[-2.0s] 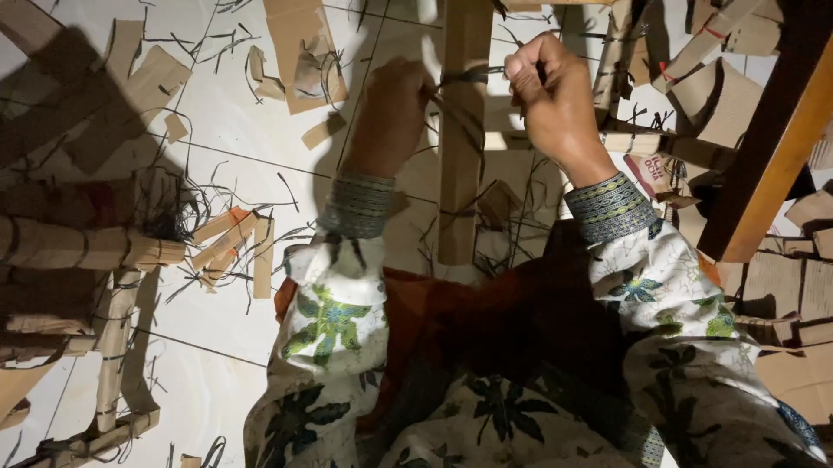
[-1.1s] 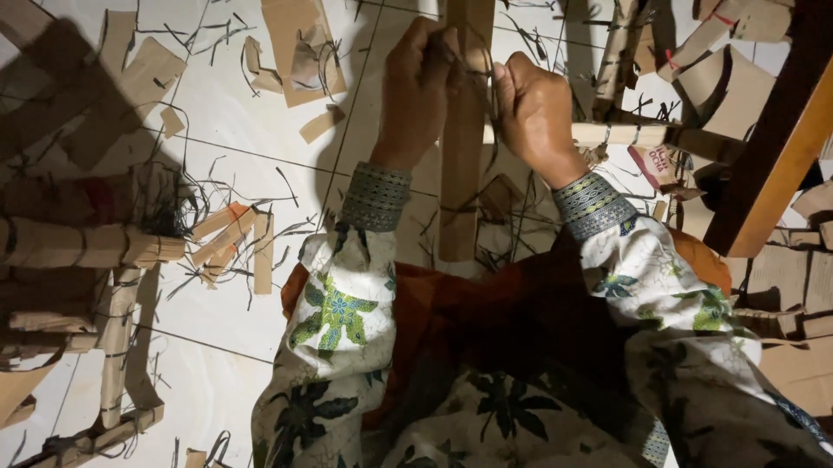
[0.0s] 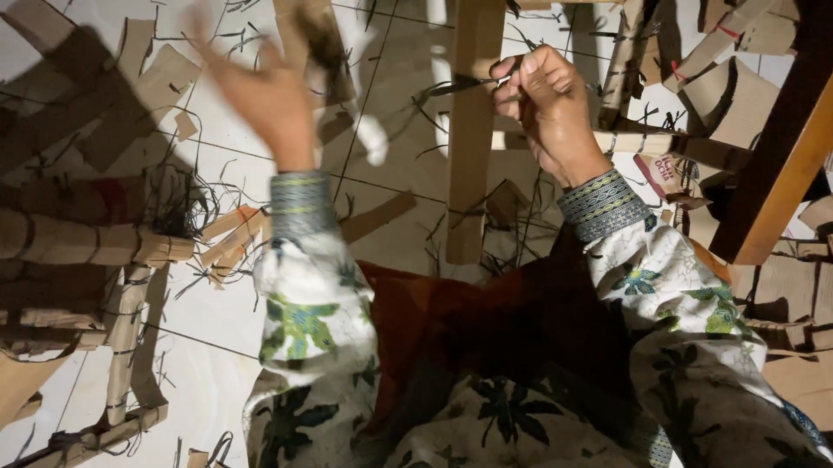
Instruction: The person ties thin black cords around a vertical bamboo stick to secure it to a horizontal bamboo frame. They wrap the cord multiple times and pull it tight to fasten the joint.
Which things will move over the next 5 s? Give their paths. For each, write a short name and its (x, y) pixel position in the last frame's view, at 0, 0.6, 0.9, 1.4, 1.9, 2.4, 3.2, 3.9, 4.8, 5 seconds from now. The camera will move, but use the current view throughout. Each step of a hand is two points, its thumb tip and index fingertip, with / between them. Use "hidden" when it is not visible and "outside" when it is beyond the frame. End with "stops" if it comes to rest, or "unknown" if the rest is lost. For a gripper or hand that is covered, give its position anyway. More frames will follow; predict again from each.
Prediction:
black cord: (462, 83) (492, 77) (485, 69) (506, 73) (491, 71) (498, 76) (504, 73) (506, 82) (480, 67) (481, 68)
left hand: (265, 39)/(191, 17) (478, 77)/(453, 116) (468, 60)/(461, 94) (508, 80)/(512, 84) (466, 61)/(468, 69) (506, 99)/(504, 104) (492, 82)/(493, 73) (500, 75)/(498, 83) (449, 53)/(448, 27) (472, 58)/(471, 33)
right hand: (518, 64)/(520, 79) (522, 57)/(530, 73) (516, 47)/(520, 67) (524, 57)/(522, 80) (537, 61)/(531, 78) (534, 51)/(530, 72) (529, 66)/(524, 86) (528, 67)/(524, 86) (514, 68)/(517, 86) (483, 83)/(485, 94)

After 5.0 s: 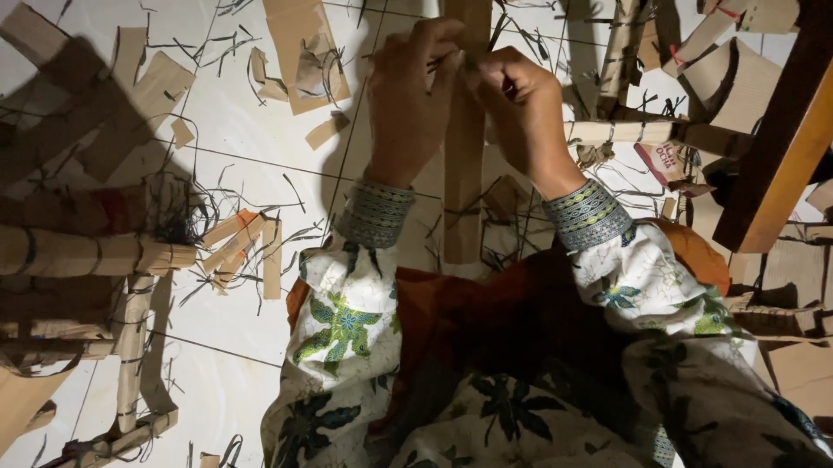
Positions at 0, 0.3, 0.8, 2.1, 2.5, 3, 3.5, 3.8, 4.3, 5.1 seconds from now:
black cord: (469, 65) (488, 64) (490, 48) (498, 53) (520, 64) (490, 86) (489, 80) (494, 78) (498, 81) (501, 72)
left hand: (459, 55)/(457, 30) (483, 80)/(482, 64) (485, 58)/(483, 50) (496, 57)/(499, 23) (491, 55)/(476, 33) (485, 50)/(485, 50) (481, 48)/(479, 57) (461, 42)/(458, 53) (468, 52)/(472, 59) (508, 80)/(501, 87)
right hand: (472, 80)/(474, 92) (493, 51)/(494, 55) (522, 44)/(522, 42) (531, 52)/(524, 73) (638, 36)/(633, 33) (590, 32)/(590, 67) (510, 100)/(507, 113) (513, 85)/(507, 108) (520, 87)/(513, 111) (527, 58)/(523, 72)

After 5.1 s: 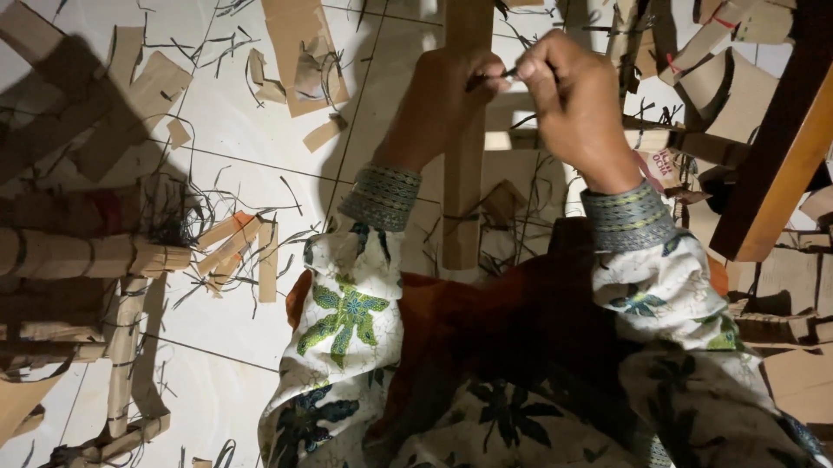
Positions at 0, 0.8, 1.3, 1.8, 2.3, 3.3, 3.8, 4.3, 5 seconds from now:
black cord: (502, 75) (499, 54) (495, 47) (493, 56) (491, 59) (483, 61) (486, 67) (487, 71) (488, 75)
left hand: (509, 84)/(502, 90) (483, 70)/(492, 66) (492, 53)/(480, 33) (480, 63)/(468, 19) (488, 77)/(480, 21) (472, 75)/(475, 26) (470, 67)/(477, 65) (483, 75)/(484, 62) (476, 76)/(482, 61)
right hand: (528, 62)/(524, 76) (501, 60)/(506, 74) (498, 63)/(508, 71) (494, 61)/(510, 72) (496, 57)/(514, 86) (494, 69)/(516, 91) (491, 62)/(501, 79) (490, 64)/(501, 82) (494, 65)/(498, 75)

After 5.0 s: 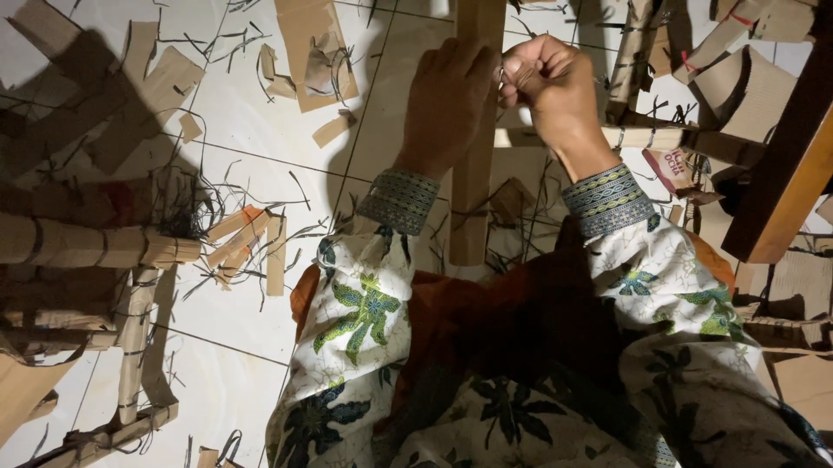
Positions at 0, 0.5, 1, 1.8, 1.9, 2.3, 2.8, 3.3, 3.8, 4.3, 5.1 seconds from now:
left hand: (487, 72)/(493, 57) (462, 80)/(468, 84) (479, 76)/(474, 76) (489, 78)/(480, 90) (480, 70)/(479, 74) (470, 61)/(478, 80) (448, 68)/(453, 79) (400, 78)/(371, 109) (388, 92)/(364, 119) (403, 129)/(386, 152) (460, 69)/(436, 41)
right hand: (506, 61)/(510, 71) (511, 54)/(514, 72) (507, 64)/(513, 78) (510, 65)/(514, 84) (516, 73)/(517, 89) (512, 74)/(511, 68) (537, 98)/(537, 109) (487, 304)/(493, 301) (498, 292)/(498, 287) (483, 314)/(488, 314) (514, 288)/(522, 293)

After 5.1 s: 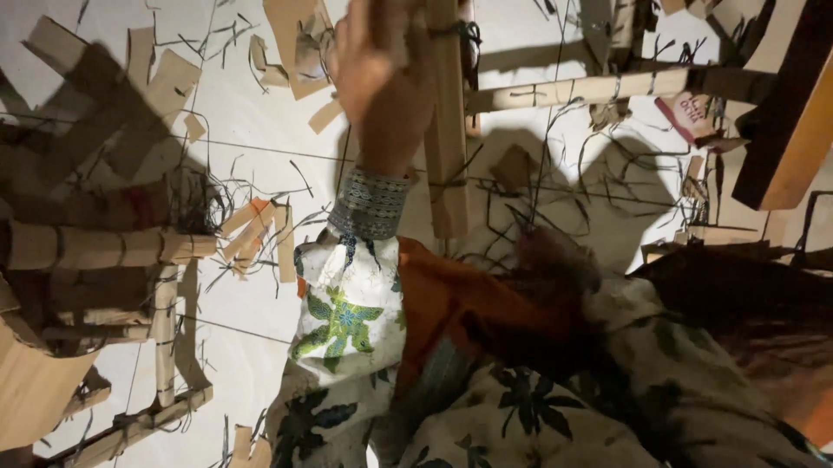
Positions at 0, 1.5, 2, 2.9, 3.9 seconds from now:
black cord: (456, 31) (474, 18) (478, 23) (465, 25) (469, 27)
red-handled scissors: hidden (535, 101) (500, 71) (493, 63) (495, 61)
left hand: (414, 20)/outside outside outside outside outside
right hand: (522, 254)/(531, 258) (541, 131)/(545, 89) (496, 86)/(507, 57) (498, 76)/(502, 64) (483, 78)/(496, 58)

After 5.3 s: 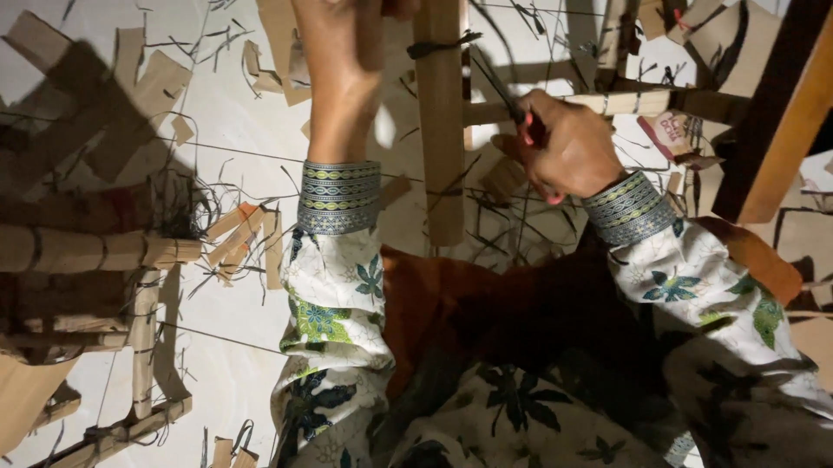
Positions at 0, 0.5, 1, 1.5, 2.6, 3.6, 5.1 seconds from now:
red-handled scissors: (518, 117) (520, 242) (514, 271) hidden hidden hidden hidden
black cord offcut: (492, 26) (487, 90) (502, 78) (525, 123) (557, 132) (478, 83) (407, 86)
left hand: outside/(396, 2) (415, 20)/(420, 47) (447, 30)/(449, 25) (513, 91)/(509, 91) (546, 142)/(533, 154) (376, 78)/(379, 102) (418, 91)/(410, 114)
right hand: (531, 134)/(519, 119) (518, 244)/(514, 228) (499, 279)/(510, 278) (579, 167)/(575, 162) (576, 122)/(577, 132) (583, 67)/(583, 85) (488, 107)/(485, 118)

